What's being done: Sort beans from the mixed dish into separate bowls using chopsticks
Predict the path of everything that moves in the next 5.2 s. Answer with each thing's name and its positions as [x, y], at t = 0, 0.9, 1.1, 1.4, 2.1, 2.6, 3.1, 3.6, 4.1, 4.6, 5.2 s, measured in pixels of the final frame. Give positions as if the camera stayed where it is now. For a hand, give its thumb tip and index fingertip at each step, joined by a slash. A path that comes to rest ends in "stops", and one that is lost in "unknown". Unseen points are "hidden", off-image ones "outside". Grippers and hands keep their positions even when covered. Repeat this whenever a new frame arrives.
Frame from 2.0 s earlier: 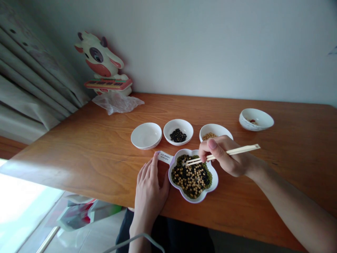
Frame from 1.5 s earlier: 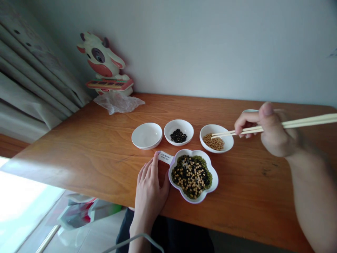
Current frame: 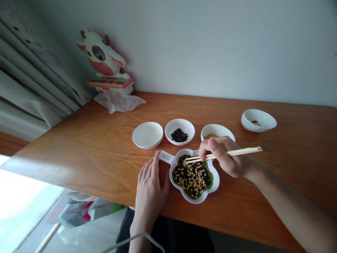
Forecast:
pair of wooden chopsticks: [224, 155] [259, 143] [227, 156] [221, 157] [220, 157] [226, 157] [220, 158] [241, 149] [274, 134] [220, 159] [220, 158]
right hand: [210, 143]/[205, 164] [250, 126]/[227, 155] [213, 146]/[209, 167] [206, 148]/[206, 167] [205, 147]/[206, 166] [212, 147]/[209, 166] [204, 148]/[204, 166] [225, 136]/[216, 159] [268, 113]/[238, 138] [204, 149]/[204, 166] [204, 148]/[203, 165]

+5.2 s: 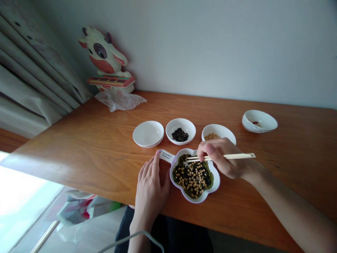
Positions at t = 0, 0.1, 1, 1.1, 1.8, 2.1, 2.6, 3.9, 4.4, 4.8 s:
pair of wooden chopsticks: [221, 157] [221, 157] [276, 130] [277, 129] [280, 129] [265, 145] [229, 154] [224, 155] stops
right hand: [205, 147]/[204, 164] [205, 147]/[204, 164] [270, 111]/[241, 135] [271, 110]/[243, 134] [285, 106]/[246, 136] [248, 129]/[228, 154] [213, 142]/[210, 161] [208, 144]/[206, 163] stops

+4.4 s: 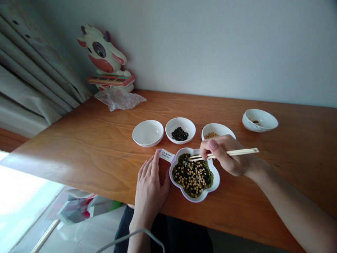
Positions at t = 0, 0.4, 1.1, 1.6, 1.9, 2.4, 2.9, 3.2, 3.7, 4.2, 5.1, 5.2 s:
pair of wooden chopsticks: [224, 154] [223, 154] [222, 156] [224, 154] [223, 154] [228, 153] [223, 153] [222, 152] [223, 153] [223, 153] [247, 144] [262, 136]
yellow soybean: hidden hidden hidden hidden hidden hidden hidden hidden hidden hidden [193, 150] [201, 141]
right hand: [209, 143]/[207, 162] [208, 143]/[207, 162] [208, 144]/[205, 162] [209, 143]/[207, 162] [208, 143]/[206, 162] [213, 141]/[209, 161] [208, 143]/[206, 161] [207, 141]/[205, 160] [208, 143]/[205, 161] [208, 143]/[205, 161] [236, 128]/[220, 153] [260, 114]/[231, 143]

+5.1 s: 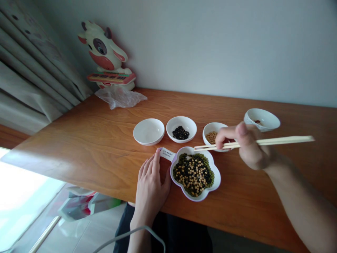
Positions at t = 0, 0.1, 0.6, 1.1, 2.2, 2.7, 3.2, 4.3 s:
pair of wooden chopsticks: [250, 143] [266, 135] [270, 138] [229, 150] [265, 137] [282, 125] [251, 230] [240, 202]
yellow soybean: [195, 149] [203, 141] hidden hidden hidden hidden hidden hidden
right hand: [239, 128]/[222, 153] [264, 114]/[233, 142] [270, 115]/[239, 148] [213, 139]/[210, 160] [263, 115]/[234, 144] [330, 95]/[265, 127] [273, 211]/[237, 213] [234, 187]/[231, 176]

